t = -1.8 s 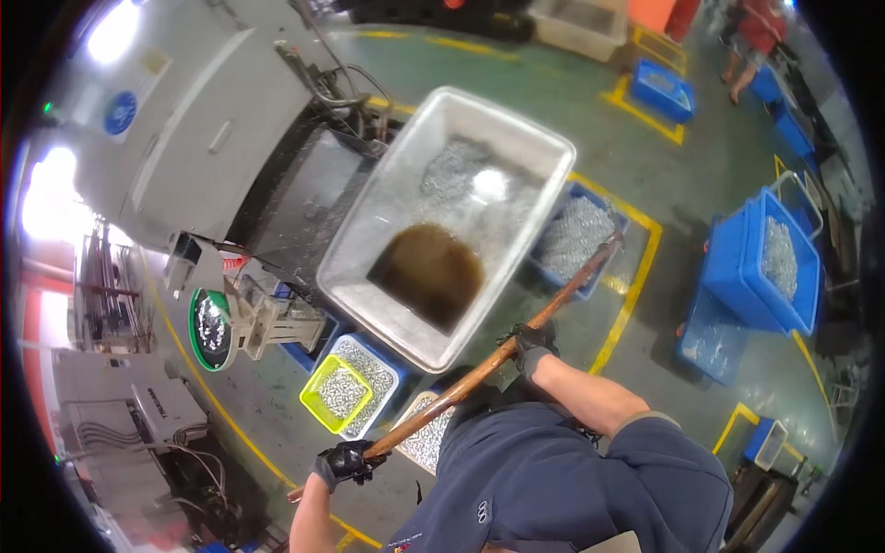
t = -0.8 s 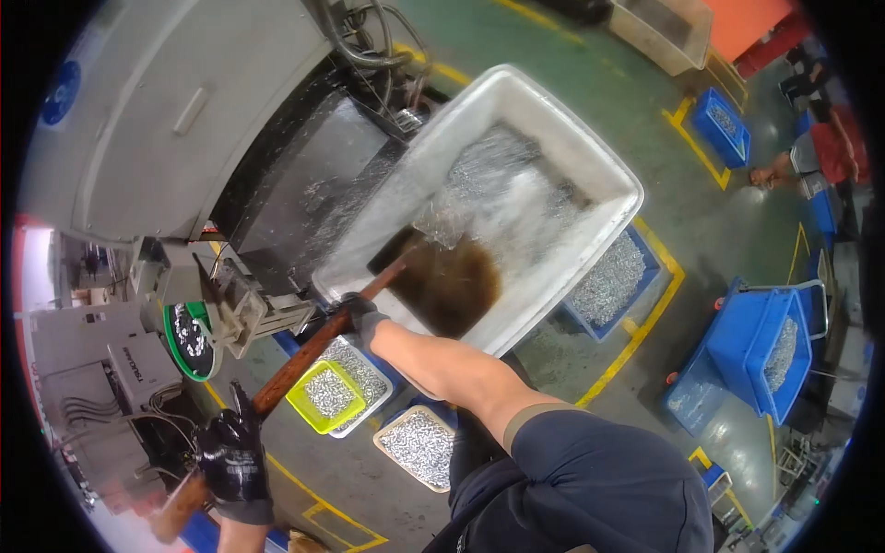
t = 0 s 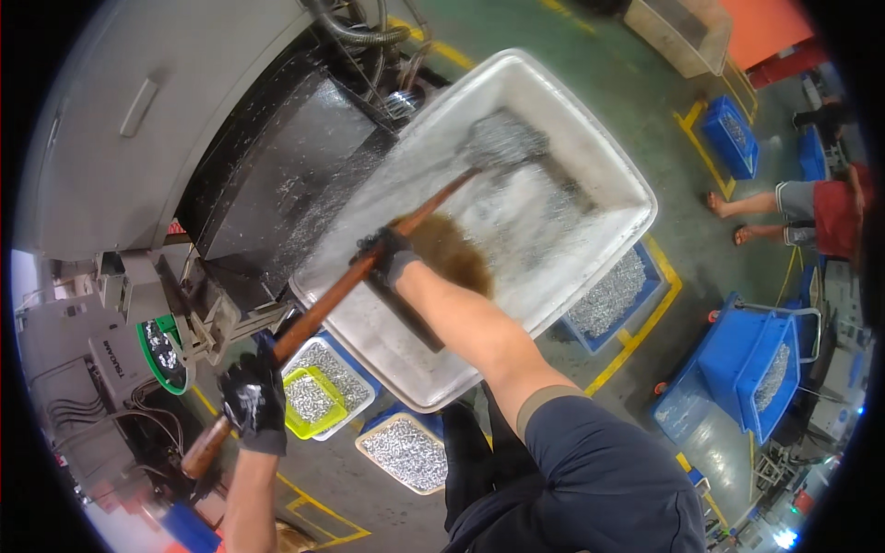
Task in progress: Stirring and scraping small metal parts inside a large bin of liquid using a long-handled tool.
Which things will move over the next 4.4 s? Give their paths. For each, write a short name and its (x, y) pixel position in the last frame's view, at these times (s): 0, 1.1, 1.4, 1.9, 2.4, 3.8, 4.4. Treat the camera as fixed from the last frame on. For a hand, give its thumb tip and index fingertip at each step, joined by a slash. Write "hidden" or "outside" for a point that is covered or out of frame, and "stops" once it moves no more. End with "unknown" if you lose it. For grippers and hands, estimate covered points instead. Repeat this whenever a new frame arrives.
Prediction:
long wooden-handled shovel: (357, 272) (455, 351) (455, 416) (501, 452) (527, 432) (634, 412) (618, 452)
left hand: (263, 364)/(258, 344) (389, 500)/(382, 491) (363, 546)/(360, 536) outside/(359, 546) outside/(408, 549) outside outside
right hand: (380, 228)/(374, 231) (445, 339)/(444, 341) (443, 397)/(444, 400) (502, 421)/(496, 427) (520, 385)/(516, 390) (599, 354)/(603, 346) (605, 393)/(601, 384)

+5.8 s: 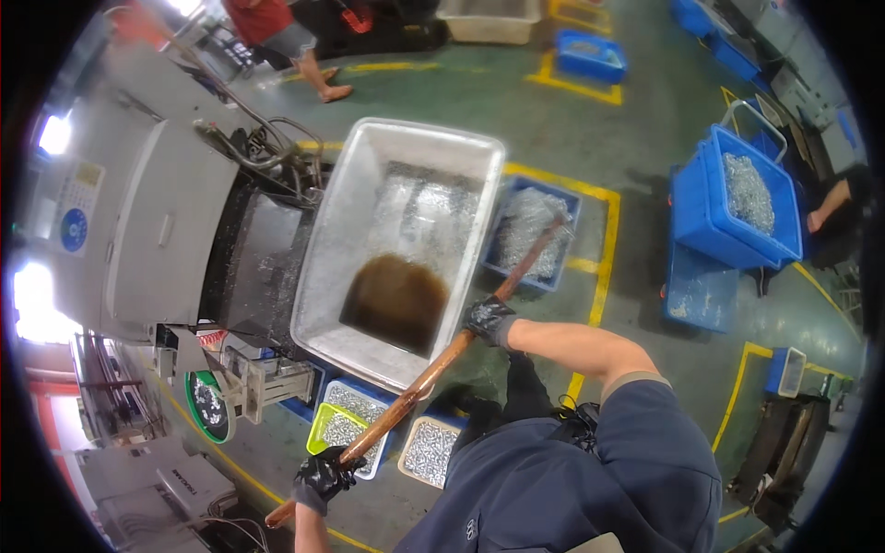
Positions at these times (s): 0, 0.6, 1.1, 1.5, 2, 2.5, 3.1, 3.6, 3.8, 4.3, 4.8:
long wooden-handled shovel: (445, 359) (388, 373) (372, 344) (368, 288) (395, 300) (327, 220) outside (568, 82) (582, 117) (595, 160) (555, 166)
left hand: (358, 464)/(352, 459) (347, 515)/(348, 507) (342, 488)/(351, 491) (333, 412)/(340, 414) (332, 412)/(341, 419) (293, 256)/(270, 251) (567, 76)/(561, 63) (506, 120)/(535, 112) (533, 137)/(549, 134) (556, 162)/(563, 161) (517, 167)/(523, 166)
right hand: (479, 329)/(473, 327) (397, 358)/(393, 356) (381, 350)/(378, 354) (377, 284)/(377, 283) (412, 291)/(410, 293) (361, 131)/(341, 127) outside outside (772, 33)/(760, 23) (778, 137)/(775, 134) (713, 175)/(707, 162)

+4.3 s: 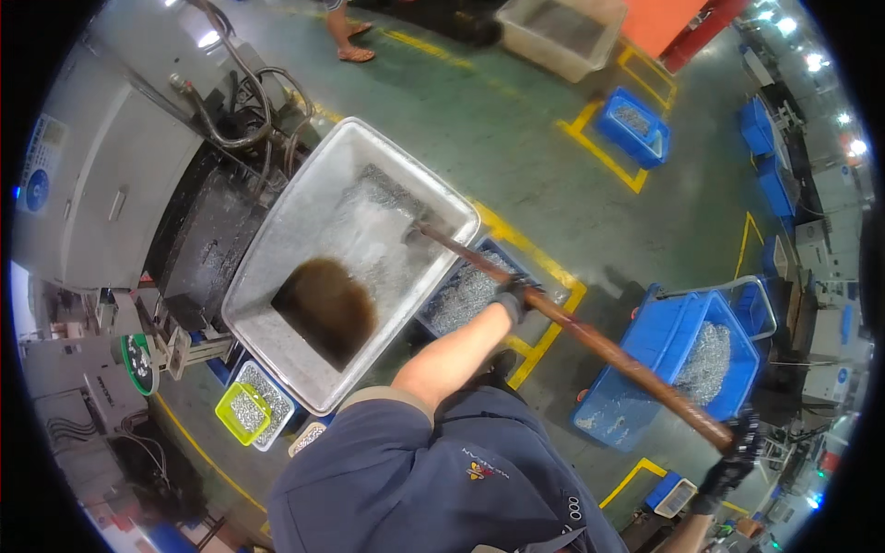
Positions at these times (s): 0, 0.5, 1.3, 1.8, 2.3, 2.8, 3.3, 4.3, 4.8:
long wooden-handled shovel: (556, 314) (513, 293) (450, 263) (459, 262) (470, 299) (459, 314) (444, 308) (441, 383) (475, 440)
left hand: (525, 268)/(534, 268) (484, 250)/(491, 252) (422, 229)/(432, 224) (451, 230)/(466, 229) (463, 273)/(477, 272) (460, 295)/(477, 294) (444, 289)/(458, 286) (424, 323)/(430, 330) (484, 419)/(489, 422)
right hand: (741, 429)/(745, 415) (655, 412)/(660, 394) (608, 337)/(564, 295) (600, 384)/(591, 339) (582, 423)/(587, 402) (586, 457)/(591, 433) (548, 448)/(552, 427) (528, 544)/(533, 532) outside

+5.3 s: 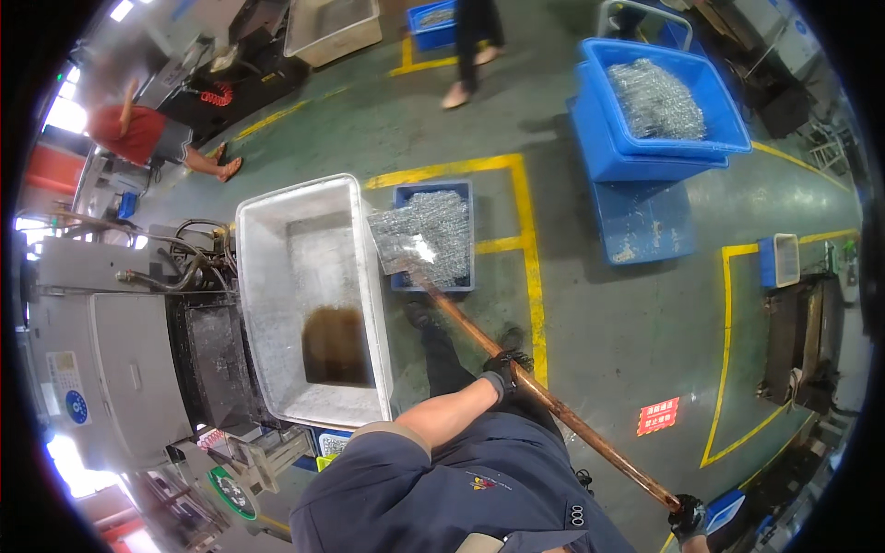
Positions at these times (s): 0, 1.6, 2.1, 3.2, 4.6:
long wooden-handled shovel: (514, 371) (522, 358) (524, 337) (421, 247) (420, 177)
left hand: (513, 347)/(518, 347) (537, 362)/(537, 364) (550, 338)/(549, 342) (411, 231)/(423, 235) (365, 213)/(374, 207)
right hand: (672, 513)/(674, 503) (653, 531)/(661, 527) (678, 502)/(684, 495) (585, 263)/(592, 252) (634, 24)/(608, 0)

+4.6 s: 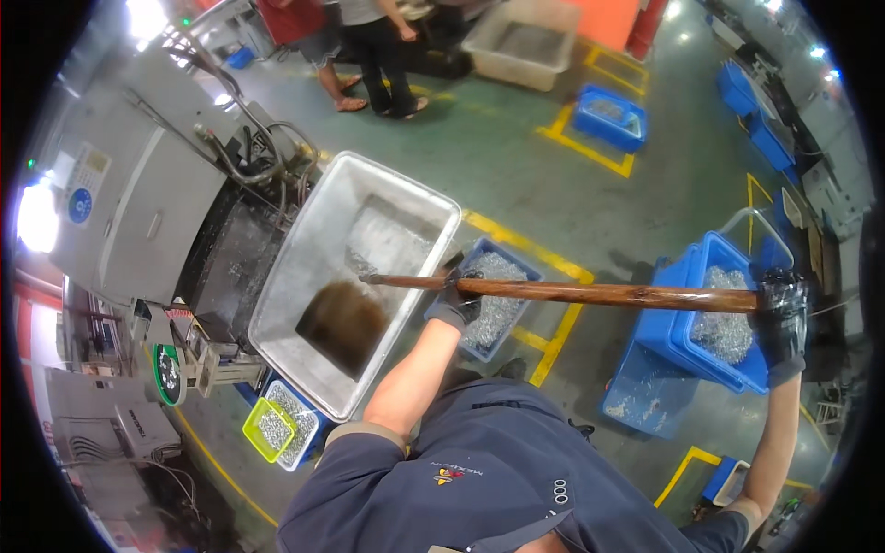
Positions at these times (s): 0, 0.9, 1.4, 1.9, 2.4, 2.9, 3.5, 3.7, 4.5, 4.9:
long wooden-handled shovel: (532, 290) (488, 293) (505, 288) (596, 255) (645, 198) (619, 97) (583, 38) (562, 26) (544, 51) (539, 48)
left hand: (458, 264)/(467, 263) (422, 262)/(435, 263) (461, 283)/(471, 284) (552, 272)/(552, 274) (608, 213)/(605, 217) (579, 106)/(581, 112) (512, 146)/(514, 146) (507, 113)/(512, 116) (548, 119)/(552, 126) (549, 116)/(552, 121)
right hand: (754, 304)/(755, 278) (695, 351)/(701, 337) (685, 385)/(690, 374) (728, 340)/(729, 338) (735, 337)/(740, 336) (671, 224)/(676, 228) (611, 104)/(614, 106) (583, 86)/(586, 88) (558, 97)/(562, 101) (547, 92)/(555, 101)

